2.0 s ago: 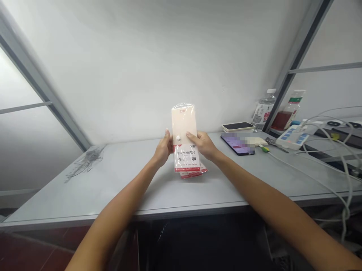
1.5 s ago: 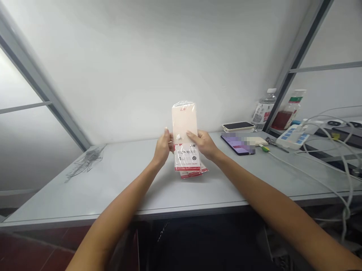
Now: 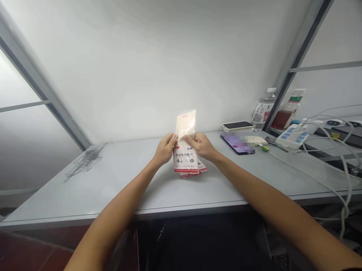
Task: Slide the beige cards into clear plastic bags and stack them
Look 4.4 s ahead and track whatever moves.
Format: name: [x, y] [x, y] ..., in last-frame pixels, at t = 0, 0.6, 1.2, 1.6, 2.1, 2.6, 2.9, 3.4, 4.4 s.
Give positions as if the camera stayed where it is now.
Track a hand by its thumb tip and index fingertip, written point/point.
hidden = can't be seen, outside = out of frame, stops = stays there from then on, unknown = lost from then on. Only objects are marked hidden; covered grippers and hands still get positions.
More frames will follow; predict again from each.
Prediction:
beige card with red-and-white label: [186, 144] [187, 140] [188, 136] [186, 135] [179, 136] [156, 154] [158, 158] [154, 152] [154, 152]
beige card with red-and-white label: [201, 168] [201, 168] [201, 168] [201, 168] [201, 168] [201, 168] [201, 168] [185, 157] [185, 143]
clear plastic bag: [186, 142] [186, 138] [187, 135] [186, 132] [191, 134] [209, 152] [211, 154] [212, 159] [212, 159]
clear plastic bag: [201, 168] [201, 168] [201, 168] [201, 168] [201, 168] [201, 168] [201, 168] [185, 157] [186, 141]
left hand: [178, 136]/[174, 145] [173, 131]/[172, 141] [165, 128]/[167, 138] [178, 136]/[175, 133] [170, 131]/[170, 137] [149, 154]/[148, 152] [167, 149]/[160, 154] [179, 156]/[174, 162] [180, 142]/[177, 150]
right hand: [184, 137]/[182, 146] [189, 134]/[184, 143] [190, 130]/[188, 133] [188, 133]/[184, 132] [190, 130]/[191, 132] [208, 146]/[211, 144] [201, 144]/[205, 143] [188, 146]/[192, 150] [181, 142]/[183, 147]

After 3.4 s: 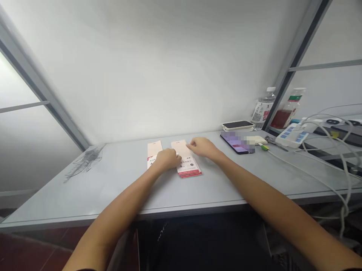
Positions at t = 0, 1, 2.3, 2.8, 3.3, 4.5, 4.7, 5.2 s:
beige card with red-and-white label: [184, 157] [185, 143] [188, 138] [169, 141] [158, 155] [154, 152] stops
beige card with red-and-white label: [190, 174] [190, 174] [190, 174] [190, 174] [190, 174] [183, 158] [184, 150] [185, 142]
clear plastic bag: [184, 157] [185, 141] [189, 135] [205, 137] [215, 153] hidden hidden hidden
clear plastic bag: [191, 175] [191, 175] [191, 175] [191, 175] [191, 175] [183, 158] [185, 150] [185, 140]
left hand: [179, 156]/[174, 162] [179, 141]/[177, 150] [174, 137]/[177, 138] [160, 135]/[160, 141] [150, 152]/[147, 153] [177, 161]/[176, 163] [177, 152]/[176, 155] [180, 141]/[176, 145]
right hand: [187, 146]/[192, 150] [181, 142]/[183, 147] [185, 135]/[183, 135] [198, 127]/[200, 131] [207, 142]/[213, 141] [185, 156]/[194, 159] [183, 151]/[192, 155] [181, 144]/[181, 146]

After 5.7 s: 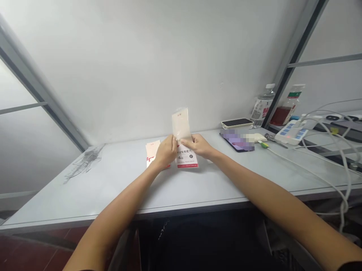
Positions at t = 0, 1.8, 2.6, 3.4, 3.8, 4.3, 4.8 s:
beige card with red-and-white label: [184, 139] [159, 152] [156, 148] [156, 148] [156, 148] [159, 148] [161, 148]
clear plastic bag: [184, 138] [210, 146] hidden [217, 155] [217, 155] [216, 151] [212, 146]
left hand: [175, 138]/[175, 146] [152, 151]/[150, 151] [170, 132]/[175, 158] [166, 132]/[181, 166] [172, 141]/[162, 149] unknown
right hand: [180, 142]/[179, 144] [208, 141]/[209, 138] [183, 134]/[184, 146] [188, 129]/[189, 141] [209, 128]/[211, 133] [205, 145]/[215, 143] [205, 135]/[210, 139]

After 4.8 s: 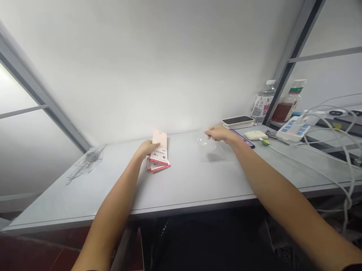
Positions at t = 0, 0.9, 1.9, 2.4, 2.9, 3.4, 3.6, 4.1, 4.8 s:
beige card with red-and-white label: [159, 148] [175, 138] [171, 134] [171, 133] [172, 132] [172, 131] [172, 130] [171, 134] [181, 138]
clear plastic bag: [210, 145] [196, 130] [189, 134] [186, 134] [188, 137] [186, 132] [186, 131] [185, 135] [183, 138]
left hand: [162, 142]/[159, 144] [173, 134]/[173, 137] [168, 132]/[165, 135] [168, 131]/[164, 135] [168, 131]/[165, 133] [167, 131]/[164, 132] [167, 131]/[164, 132] [167, 131]/[165, 133] [177, 137]/[171, 141]
right hand: [204, 134]/[209, 138] [197, 127]/[201, 129] [189, 133]/[181, 133] [188, 133]/[181, 134] [187, 133]/[181, 135] [186, 131]/[180, 139] [186, 131]/[180, 140] [184, 133]/[179, 141] [183, 131]/[180, 136]

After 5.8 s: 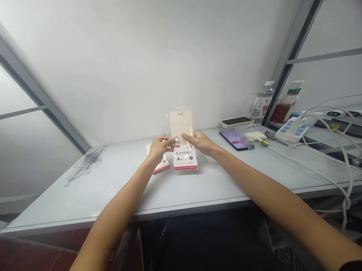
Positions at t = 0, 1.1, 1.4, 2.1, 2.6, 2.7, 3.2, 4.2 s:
beige card with red-and-white label: [161, 163] [161, 163] [161, 163] [161, 163] [158, 156] [157, 157] [152, 151] [173, 134]
beige card with red-and-white label: [183, 140] [182, 138] [181, 139] [178, 142] [183, 156] stops
clear plastic bag: hidden hidden hidden hidden [213, 154] [213, 154] [216, 148] [190, 132]
clear plastic bag: [182, 139] [182, 137] [181, 139] [178, 141] [183, 156] stops
left hand: [177, 139]/[171, 143] [176, 134]/[176, 143] [177, 135]/[176, 145] [173, 138]/[168, 149] [162, 160]/[152, 160] [162, 161]/[152, 161] [156, 153]/[146, 146] [171, 135]/[167, 127]
right hand: [181, 136]/[180, 141] [181, 137]/[179, 142] [180, 138]/[180, 143] [182, 144]/[184, 148] [194, 140]/[199, 140] [199, 142]/[206, 142] [212, 147]/[218, 142] [188, 129]/[189, 133]

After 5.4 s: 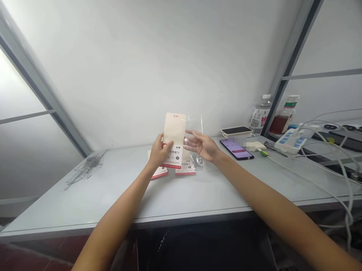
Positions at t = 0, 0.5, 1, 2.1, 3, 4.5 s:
beige card with red-and-white label: [173, 141] [173, 142] [172, 146] [174, 145] [182, 145] [176, 150]
clear plastic bag: [195, 142] [192, 148] [183, 146] [172, 146] [180, 144] [175, 150]
left hand: [174, 142]/[169, 134] [173, 141]/[169, 133] [174, 144]/[170, 140] [171, 142]/[168, 147] [164, 136]/[173, 146] [172, 142]/[169, 153]
right hand: [194, 133]/[187, 132] [190, 135]/[185, 135] [184, 140]/[180, 138] [181, 144]/[179, 147] [182, 144]/[180, 147] [180, 150]/[184, 153]

